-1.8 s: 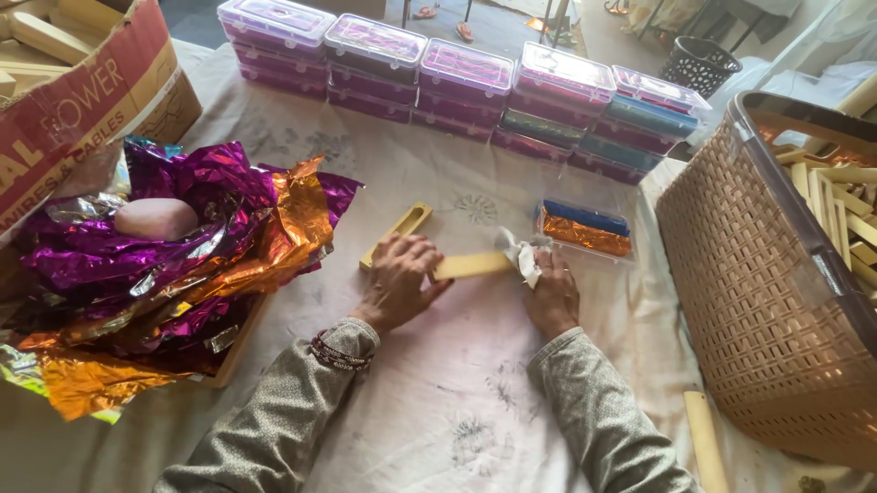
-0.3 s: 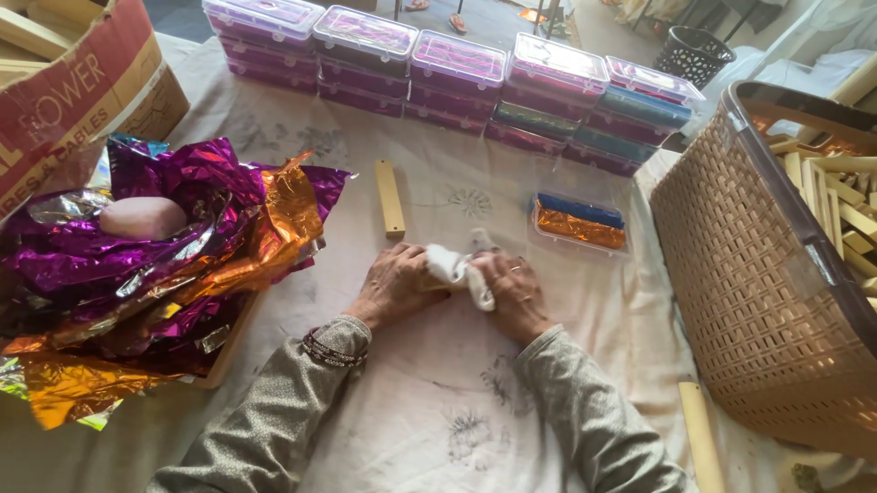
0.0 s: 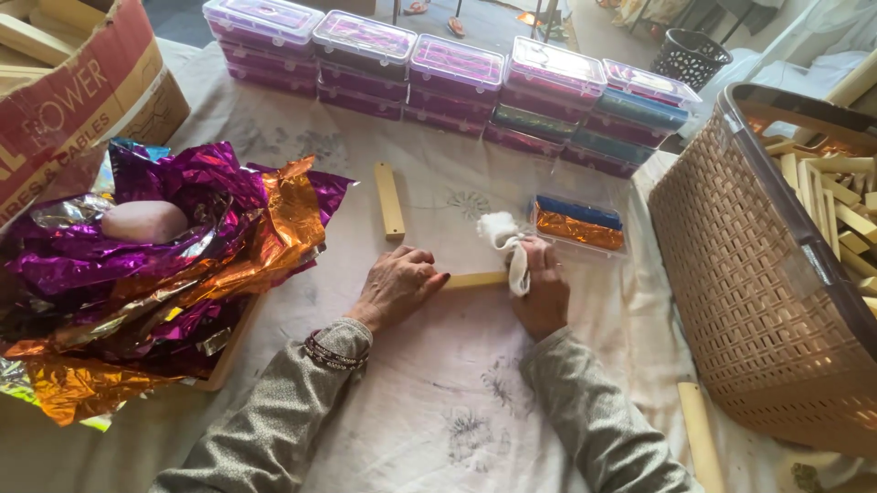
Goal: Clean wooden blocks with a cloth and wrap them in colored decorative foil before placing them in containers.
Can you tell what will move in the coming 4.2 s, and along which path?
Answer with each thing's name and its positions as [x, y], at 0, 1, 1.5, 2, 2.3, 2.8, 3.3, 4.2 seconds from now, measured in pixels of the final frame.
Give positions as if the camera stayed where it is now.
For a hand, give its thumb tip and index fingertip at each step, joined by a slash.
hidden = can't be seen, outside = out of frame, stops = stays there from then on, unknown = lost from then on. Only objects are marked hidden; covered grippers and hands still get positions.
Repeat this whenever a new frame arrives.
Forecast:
pale wooden block: [473, 279] [464, 274] [456, 268] [452, 262] [454, 294] [484, 287] stops
white cleaning cloth: [507, 244] [500, 269] [550, 276] [528, 298] [489, 269] [537, 268] [520, 290] [524, 271]
left hand: [445, 279]/[434, 281] [438, 276]/[436, 262] [437, 286]/[430, 257] [426, 278]/[411, 251] [450, 311]/[438, 281] [453, 300]/[443, 285] [455, 285]/[451, 279] [458, 303]/[454, 283]
right hand: [507, 271]/[509, 248] [512, 281]/[516, 259] [551, 275]/[555, 260] [529, 302]/[519, 268] [477, 286]/[480, 258] [535, 265]/[540, 245] [513, 288]/[511, 267] [522, 273]/[527, 251]

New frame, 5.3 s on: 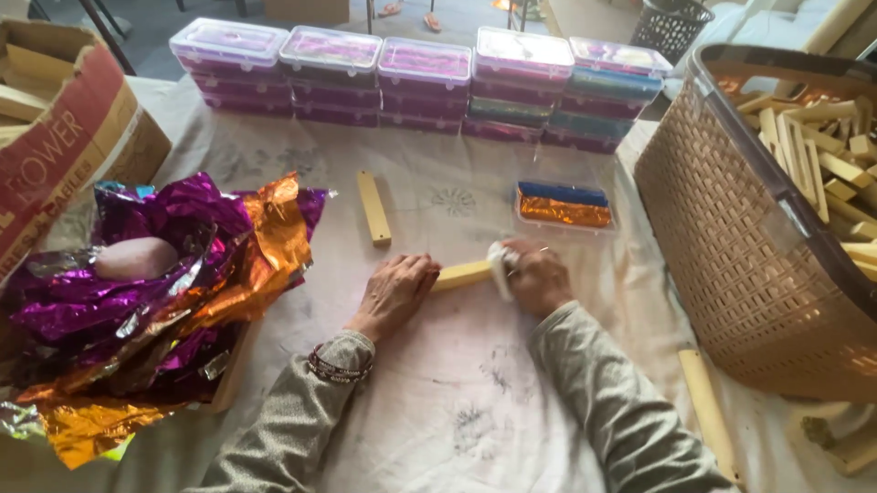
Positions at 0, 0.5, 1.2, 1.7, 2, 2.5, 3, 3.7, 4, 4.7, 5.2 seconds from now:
pale wooden block: [463, 275] [447, 283] [417, 229] [412, 231] [421, 232] [421, 232] [427, 239] [436, 272] [441, 292] [441, 284] [434, 290]
pale wooden block: [374, 208] [374, 208] [374, 208] [374, 208] [364, 203] [436, 280] [443, 286] [443, 278] [439, 279] [440, 274] [432, 277]
white cleaning cloth: [502, 267] [470, 279] [542, 246] [568, 253] stops
left hand: [436, 275]/[433, 270] [448, 292]/[438, 273] [385, 245]/[376, 231] [402, 262]/[384, 227] [404, 254]/[375, 216] [403, 287]/[410, 263] [411, 273]/[405, 263] [396, 269]/[409, 264] [418, 292]/[419, 251] [424, 293]/[423, 258] [363, 250]/[350, 205]
right hand: [506, 266]/[505, 243] [461, 289]/[456, 264] [548, 250]/[551, 227] [517, 249]/[523, 243] [511, 258]/[514, 253] [511, 258]/[513, 248] [460, 304]/[465, 271] [476, 283]/[472, 255] [468, 289]/[469, 257] [466, 291]/[469, 255] [472, 277]/[476, 257]

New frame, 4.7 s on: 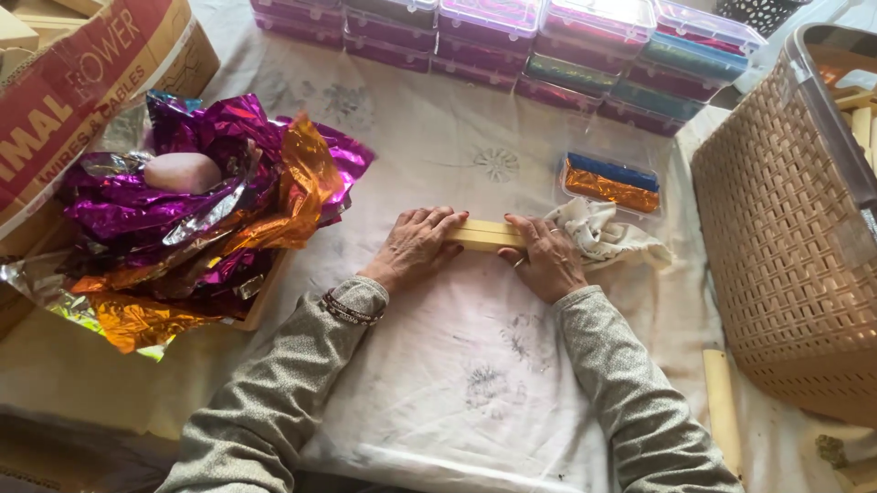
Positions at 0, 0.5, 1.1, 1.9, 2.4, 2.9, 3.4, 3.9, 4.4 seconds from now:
pale wooden block: [482, 240] [474, 243] [471, 240] [457, 246] stops
pale wooden block: [484, 229] [476, 229] [472, 227] [457, 232] stops
orange foil sheet with silver back: [304, 178] [304, 178] [304, 178] [294, 188] [283, 175] [292, 180] [312, 187] [486, 213] [525, 200]
left hand: [457, 248]/[462, 212] [408, 192]/[402, 143] [284, 184]/[269, 152] [284, 166]/[270, 152] [285, 192]/[271, 168] [293, 197]/[271, 177] [273, 195]/[271, 167] [255, 140]/[228, 121] [488, 267]/[458, 228]
right hand: [500, 253]/[510, 217] [509, 240]/[516, 221] [508, 235]/[518, 214] [304, 245]/[313, 245] [285, 247]/[289, 232] [311, 192]/[331, 197] [372, 209]/[382, 215] [533, 228]/[536, 221] [558, 224]/[566, 219]

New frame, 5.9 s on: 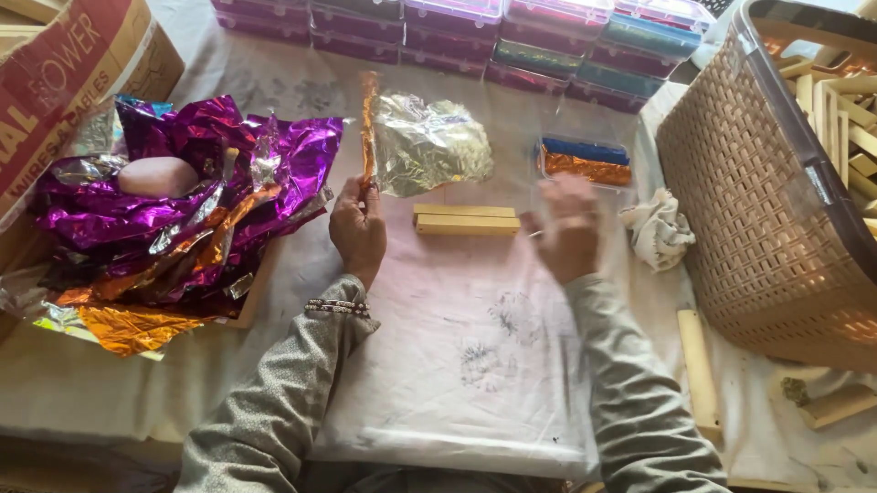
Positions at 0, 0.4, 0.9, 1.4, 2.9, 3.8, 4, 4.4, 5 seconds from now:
pale wooden block: [466, 226] [473, 214] [487, 206] [506, 182] [473, 215] [469, 220] [466, 221] [467, 237] [465, 232]
pale wooden block: [466, 212] [477, 201] [492, 195] [510, 170] [478, 202] [471, 208] [469, 209] [470, 224] [467, 222]
orange foil sheet with silver back: [425, 141] [443, 137] [425, 148] [463, 167] [477, 182] [472, 197] stops
left hand: [370, 187]/[372, 179] [385, 198]/[382, 200] [387, 209]/[369, 192] [423, 234]/[396, 171] [454, 252]/[448, 232] [447, 245]/[445, 244] [425, 236]/[422, 197] [437, 256]/[438, 214] [430, 238]/[439, 217]
right hand: [527, 217]/[548, 185] [503, 234]/[513, 206] [510, 232]/[527, 203] [526, 210]/[546, 185] [498, 235]/[506, 205] [494, 245]/[499, 207] [494, 241]/[494, 210] [484, 253]/[486, 221] [476, 264]/[481, 223]

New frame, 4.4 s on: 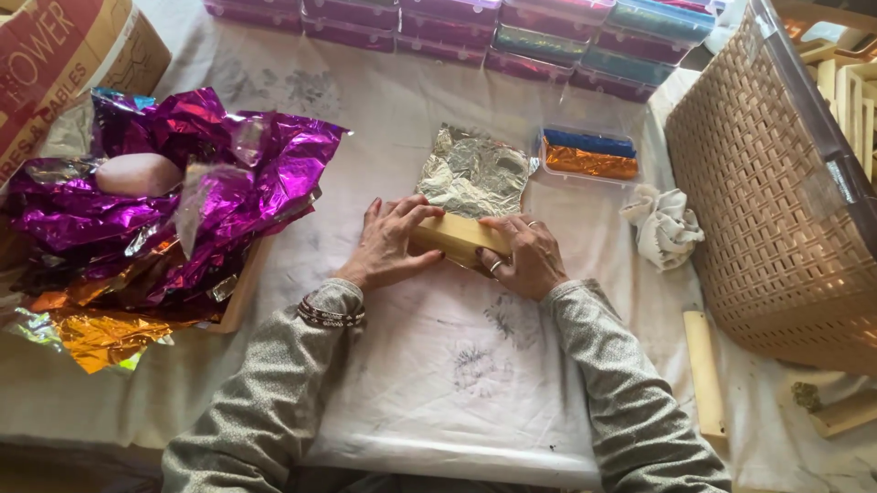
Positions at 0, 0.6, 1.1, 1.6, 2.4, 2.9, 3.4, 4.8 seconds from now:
orange foil sheet with silver back: [471, 189] [469, 189] [465, 194] [459, 197] [458, 199] [457, 201] [460, 206] [459, 213]
left hand: [434, 256]/[436, 212] [427, 237]/[436, 215] [433, 228]/[436, 219] [434, 237]/[431, 215] [434, 233]/[434, 221] [427, 217]/[430, 208] stops
right hand: [483, 253]/[485, 219] [474, 264]/[480, 222] [497, 227]/[495, 224] [501, 226]/[502, 222] [490, 236]/[489, 226] [496, 225]/[488, 216] [501, 223]/[499, 220] [493, 230]/[489, 221]

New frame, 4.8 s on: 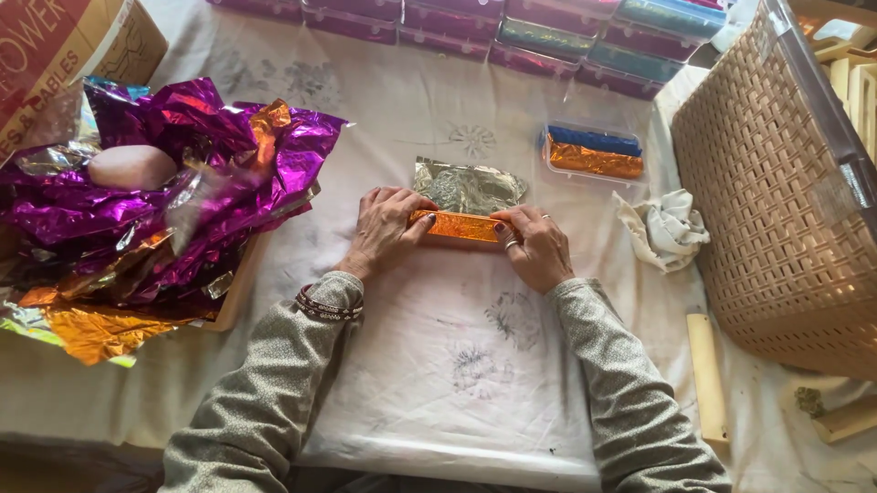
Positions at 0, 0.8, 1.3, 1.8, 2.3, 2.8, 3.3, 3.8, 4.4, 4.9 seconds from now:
orange foil sheet with silver back: [466, 208] [464, 213] [464, 220] [459, 224] [460, 229] [460, 229] [462, 233] [457, 231] [465, 234] [465, 226]
left hand: [430, 218]/[433, 210] [435, 232]/[438, 211] [431, 218]/[432, 211] [436, 234]/[431, 216] [434, 221]/[429, 215] [436, 230]/[431, 213] [431, 223]/[427, 218] [429, 240]/[434, 216] [433, 220]/[438, 207] [429, 233]/[441, 211]
right hand: [500, 226]/[496, 216] [500, 235]/[499, 215] [502, 222]/[500, 218] [494, 245]/[497, 225] [500, 227]/[498, 221] [505, 241]/[498, 219] [503, 225]/[500, 220] [494, 246]/[497, 221] [508, 221]/[501, 216] [516, 250]/[501, 221]

